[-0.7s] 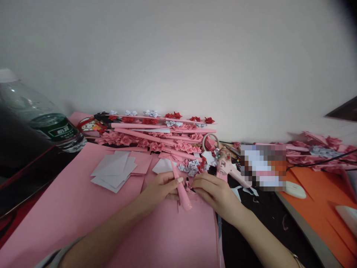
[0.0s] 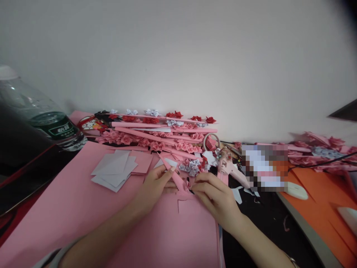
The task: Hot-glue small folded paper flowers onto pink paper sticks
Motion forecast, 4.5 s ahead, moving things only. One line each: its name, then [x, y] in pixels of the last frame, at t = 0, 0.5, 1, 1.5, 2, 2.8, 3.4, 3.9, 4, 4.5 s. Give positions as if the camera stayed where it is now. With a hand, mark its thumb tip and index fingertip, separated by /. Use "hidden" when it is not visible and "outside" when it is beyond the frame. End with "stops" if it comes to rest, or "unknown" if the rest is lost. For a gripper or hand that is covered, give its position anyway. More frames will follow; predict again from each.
rolled pink paper stick: [176, 178] [176, 177] [176, 177] [171, 169] [170, 165] [176, 161] [180, 158] [186, 164] stops
pink hot glue gun: [230, 167] [230, 167] [230, 167] [230, 167] [228, 163] [244, 158] [234, 173] [230, 173] stops
small pink paper flower: [188, 186] [186, 186] [186, 187] [184, 175] [188, 162] [192, 158] [194, 151] hidden hidden hidden
left hand: [178, 168]/[177, 176] [179, 168]/[178, 176] [179, 168]/[178, 177] [170, 162]/[172, 169] [171, 164]/[169, 164] [166, 160]/[167, 162] [172, 165]/[173, 163] [178, 170]/[182, 163] stops
right hand: [197, 189]/[191, 191] [196, 189]/[189, 191] [195, 189]/[187, 191] [214, 175]/[207, 172] [237, 167]/[236, 157] [239, 167]/[241, 158] [226, 177]/[225, 168] [223, 178]/[222, 181] [223, 179]/[221, 180] [223, 179]/[220, 179]

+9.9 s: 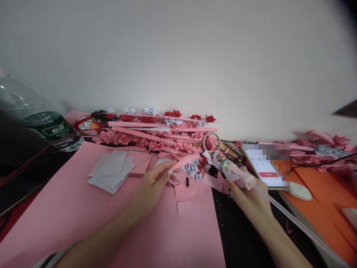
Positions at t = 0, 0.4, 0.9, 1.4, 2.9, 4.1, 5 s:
rolled pink paper stick: [183, 162] [175, 154] [174, 153] [176, 154] [191, 174] [192, 179] [192, 178]
pink hot glue gun: [235, 171] [234, 164] [230, 165] [237, 167] stops
left hand: [173, 170]/[177, 162] [167, 165]/[171, 157] [166, 166]/[170, 156] [168, 168]/[175, 157] [180, 182]/[191, 173] [184, 186]/[194, 177] [183, 184]/[192, 177]
right hand: [229, 177]/[227, 174] [236, 173]/[236, 159] [240, 174]/[242, 158] [206, 178]/[201, 179] [214, 173]/[211, 176] [214, 175]/[210, 177] [216, 173]/[211, 169]

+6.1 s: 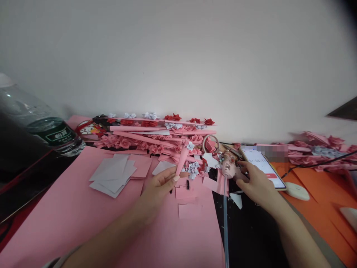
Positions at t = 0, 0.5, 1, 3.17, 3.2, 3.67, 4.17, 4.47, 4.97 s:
rolled pink paper stick: [182, 161] [178, 165] [180, 172] [184, 180] stops
pink hot glue gun: [230, 166] [242, 159] [230, 174] [218, 184] stops
small white paper flower: [190, 146] [185, 149] [184, 158] [191, 165] stops
left hand: [181, 176]/[186, 171] [182, 179]/[182, 181] [185, 185]/[186, 193] [189, 193]/[186, 201] stops
right hand: [240, 178]/[238, 164] [241, 168]/[244, 160] [218, 183]/[217, 182] [209, 191]/[203, 190] [209, 192]/[203, 192] [209, 190]/[201, 185] [209, 190]/[201, 184] [210, 191]/[202, 185] [211, 190]/[206, 192]

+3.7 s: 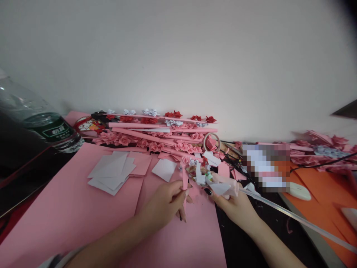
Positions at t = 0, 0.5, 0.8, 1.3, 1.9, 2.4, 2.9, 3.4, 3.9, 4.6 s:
right hand: [209, 189]/[201, 184] [210, 189]/[201, 183] [210, 189]/[202, 184] [211, 189]/[207, 191] [211, 190]/[204, 190] [212, 188]/[204, 186] [212, 189]/[207, 191] stops

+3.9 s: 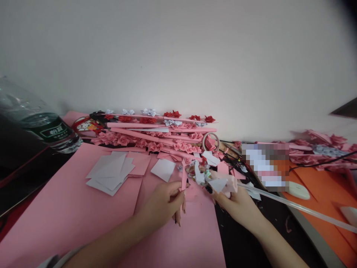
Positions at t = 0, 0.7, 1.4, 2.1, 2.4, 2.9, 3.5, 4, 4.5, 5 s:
rolled pink paper stick: [184, 179] [185, 180] [185, 180] [185, 178] [184, 178] [181, 170] [169, 161] [169, 161] stops
pink hot glue gun: [218, 180] [218, 180] [218, 180] [223, 180] [220, 181] [238, 168] [229, 164] [232, 168] stops
small white paper flower: hidden hidden hidden hidden hidden [187, 156] [175, 146] [176, 145] [178, 147] [179, 147]
left hand: [187, 194]/[183, 204] [187, 195]/[183, 207] [187, 194]/[182, 206] [187, 192]/[183, 204] [187, 193]/[182, 204] [183, 181]/[185, 187] [171, 169]/[170, 181] [171, 170]/[175, 176] [173, 172]/[173, 182] [173, 172]/[168, 185]
right hand: [213, 187]/[209, 190] [213, 186]/[208, 191] [213, 188]/[205, 189] [215, 186]/[210, 192] [214, 188]/[209, 194] [227, 173]/[226, 168] [232, 170]/[235, 158] [204, 175]/[197, 170] [197, 172]/[195, 168] [198, 170]/[194, 170]

